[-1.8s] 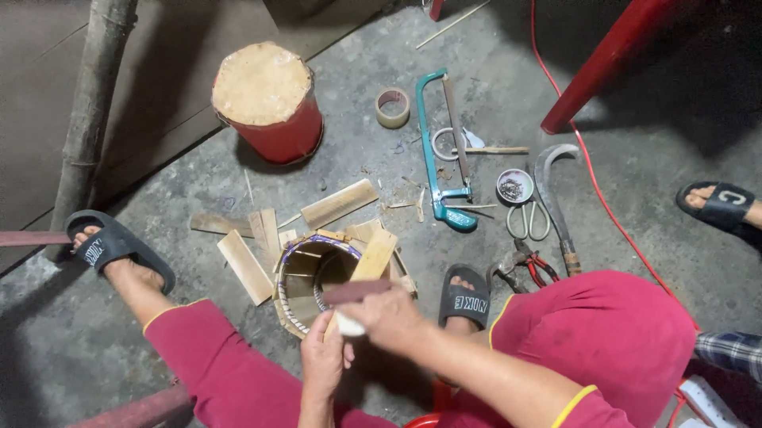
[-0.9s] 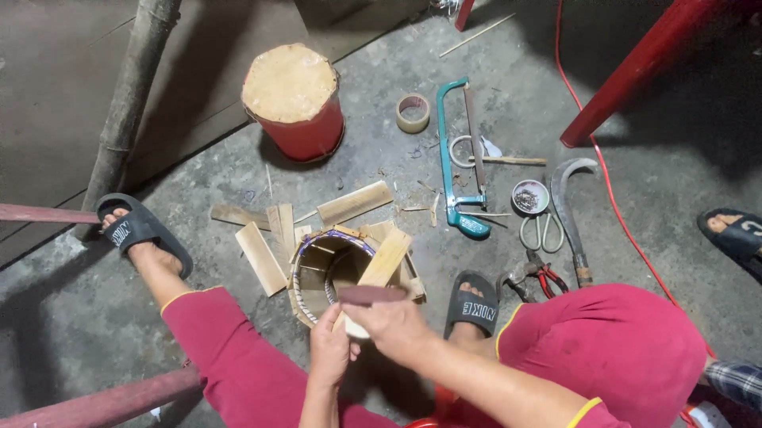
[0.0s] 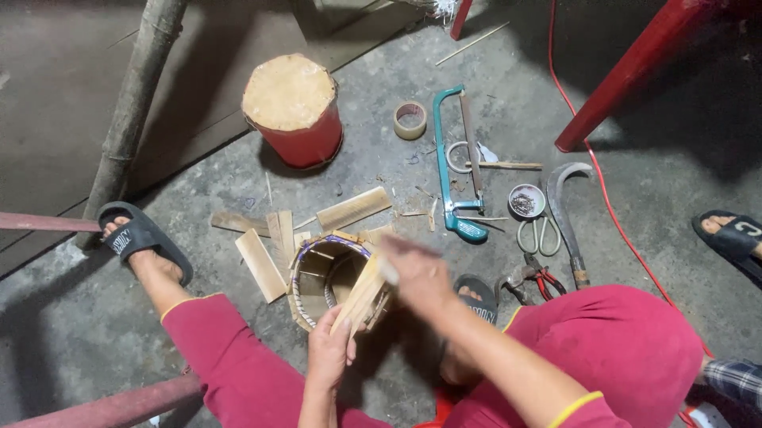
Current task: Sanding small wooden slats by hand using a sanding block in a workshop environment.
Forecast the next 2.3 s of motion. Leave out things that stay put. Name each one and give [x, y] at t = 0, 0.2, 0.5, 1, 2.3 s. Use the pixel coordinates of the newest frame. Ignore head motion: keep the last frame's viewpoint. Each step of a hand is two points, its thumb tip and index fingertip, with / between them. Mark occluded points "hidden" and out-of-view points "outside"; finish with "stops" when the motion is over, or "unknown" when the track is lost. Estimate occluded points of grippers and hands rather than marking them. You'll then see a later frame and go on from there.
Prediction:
pale wooden slat: [363, 292] [371, 278] [366, 292] [368, 284] [359, 306]
folded brown sandpaper: [401, 253] [367, 317] [403, 246] [412, 236] [373, 257]
right hand: [391, 273]/[383, 246] [363, 334]/[341, 319] [394, 257]/[388, 236] [419, 260]/[400, 231] [380, 279]/[366, 259]

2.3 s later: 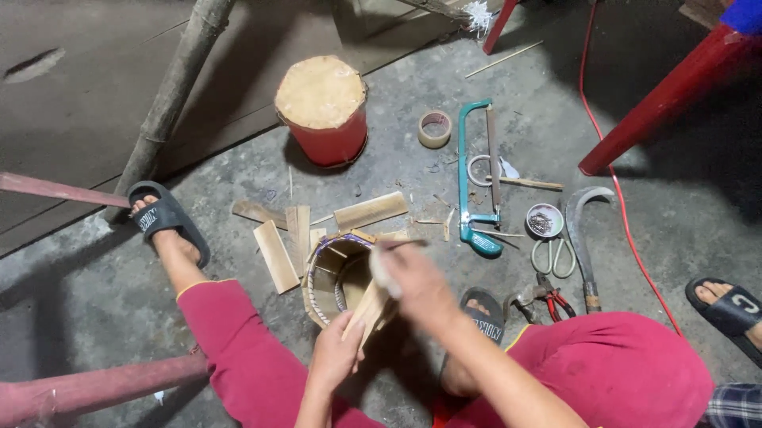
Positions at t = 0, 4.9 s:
pale wooden slat: [370, 306] [356, 297]
folded brown sandpaper: [391, 259] [381, 278]

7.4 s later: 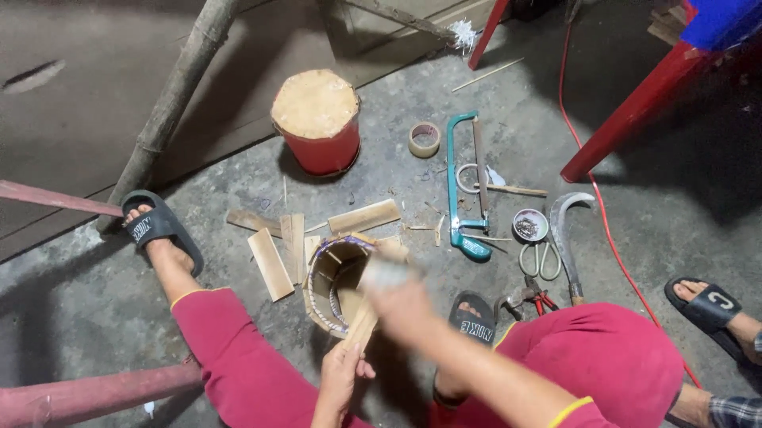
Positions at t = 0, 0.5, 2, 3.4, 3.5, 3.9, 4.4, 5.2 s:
pale wooden slat: [368, 309] [366, 293] [359, 304] [318, 294] [323, 293] [336, 297] [374, 246] [359, 265]
folded brown sandpaper: [388, 272] [364, 302] [380, 256] [387, 189] [369, 170] [341, 174] [391, 134] [386, 192]
left hand: [356, 346]/[364, 356] [348, 346]/[357, 354] [347, 349]/[354, 351] [300, 367]/[295, 345] [300, 374]/[292, 351] [317, 370]/[311, 349] [321, 339]/[331, 271] [325, 283]/[356, 279]
right hand: [381, 302]/[370, 284] [369, 323]/[345, 303] [370, 285]/[357, 267] [405, 233]/[384, 193] [395, 217]/[381, 179] [366, 200]/[351, 174] [402, 142]/[391, 123] [379, 207]/[356, 177]

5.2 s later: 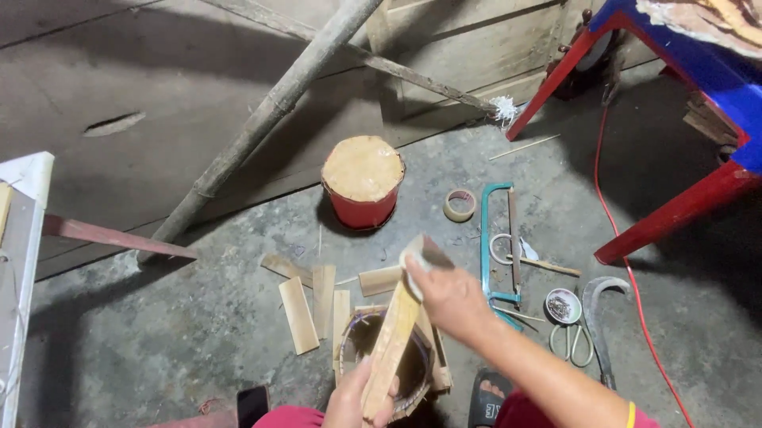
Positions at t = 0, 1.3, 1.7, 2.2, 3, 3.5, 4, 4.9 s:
pale wooden slat: [393, 340] [401, 357] [416, 344] [381, 335] [379, 344] [390, 333] [384, 335] [394, 339]
folded brown sandpaper: [424, 262] [433, 288] [452, 272] [390, 367] [412, 309] [444, 259] [406, 320] [424, 303]
left hand: [360, 359]/[390, 357] [380, 397]/[389, 370] [388, 398]/[397, 366] [373, 388]/[379, 360] [365, 385]/[369, 351] [386, 396]/[370, 351] [372, 387]/[371, 361] [371, 400]/[375, 367]
right hand: [425, 291]/[407, 261] [434, 316]/[411, 291] [455, 296]/[433, 272] [397, 388]/[371, 369] [410, 327]/[392, 311] [443, 297]/[424, 259] [404, 336]/[393, 319] [431, 316]/[410, 294]

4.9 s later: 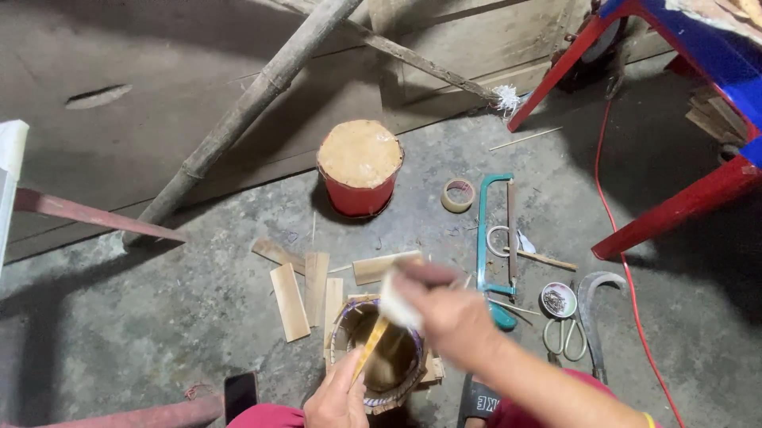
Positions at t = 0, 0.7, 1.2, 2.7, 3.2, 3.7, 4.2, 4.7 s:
pale wooden slat: [381, 325] [383, 319] [364, 316] [407, 335] [414, 339] [412, 341] [412, 337] [406, 337]
folded brown sandpaper: [413, 289] [448, 244] [448, 236] [422, 300] [459, 262] [433, 294] [459, 267] [411, 337]
left hand: [356, 385]/[361, 353] [355, 384]/[357, 354] [343, 377]/[341, 347] [407, 371]/[390, 344] [409, 386]/[395, 360] [416, 386]/[386, 350] [417, 389]/[385, 347] [403, 380]/[385, 353]
right hand: [420, 302]/[399, 279] [439, 272]/[428, 239] [460, 270]/[438, 233] [440, 320]/[417, 296] [468, 288]/[449, 259] [444, 315]/[426, 298] [466, 289]/[446, 266] [424, 344]/[404, 327]

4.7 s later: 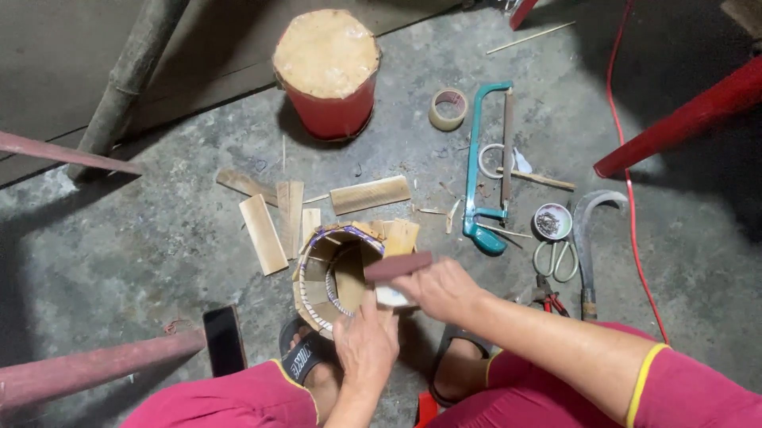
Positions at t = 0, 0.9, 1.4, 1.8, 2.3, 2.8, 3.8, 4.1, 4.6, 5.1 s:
pale wooden slat: [391, 273] [398, 267] [395, 267] [401, 268] [407, 278] [402, 269] [398, 272] [393, 277] [402, 296] [401, 300]
folded brown sandpaper: [395, 273] [396, 285] [395, 280] [409, 262] [420, 251] [403, 269] [407, 280] [461, 191] [396, 242] [407, 229]
left hand: [389, 315]/[369, 290] [389, 312]/[376, 294] [390, 314]/[375, 299] [396, 316]/[373, 290] [400, 319]/[380, 292] [397, 313]/[381, 295] [388, 316]/[378, 303] [389, 321]/[375, 300] [397, 354]/[408, 333] [390, 363]/[405, 349]
right hand: [409, 279]/[388, 264] [407, 287]/[376, 267] [405, 284]/[372, 266] [419, 274]/[389, 253] [437, 259]/[420, 243] [428, 275]/[411, 261] [422, 286]/[389, 261] [471, 214]/[460, 194] [412, 274]/[382, 257] [410, 268]/[380, 254]

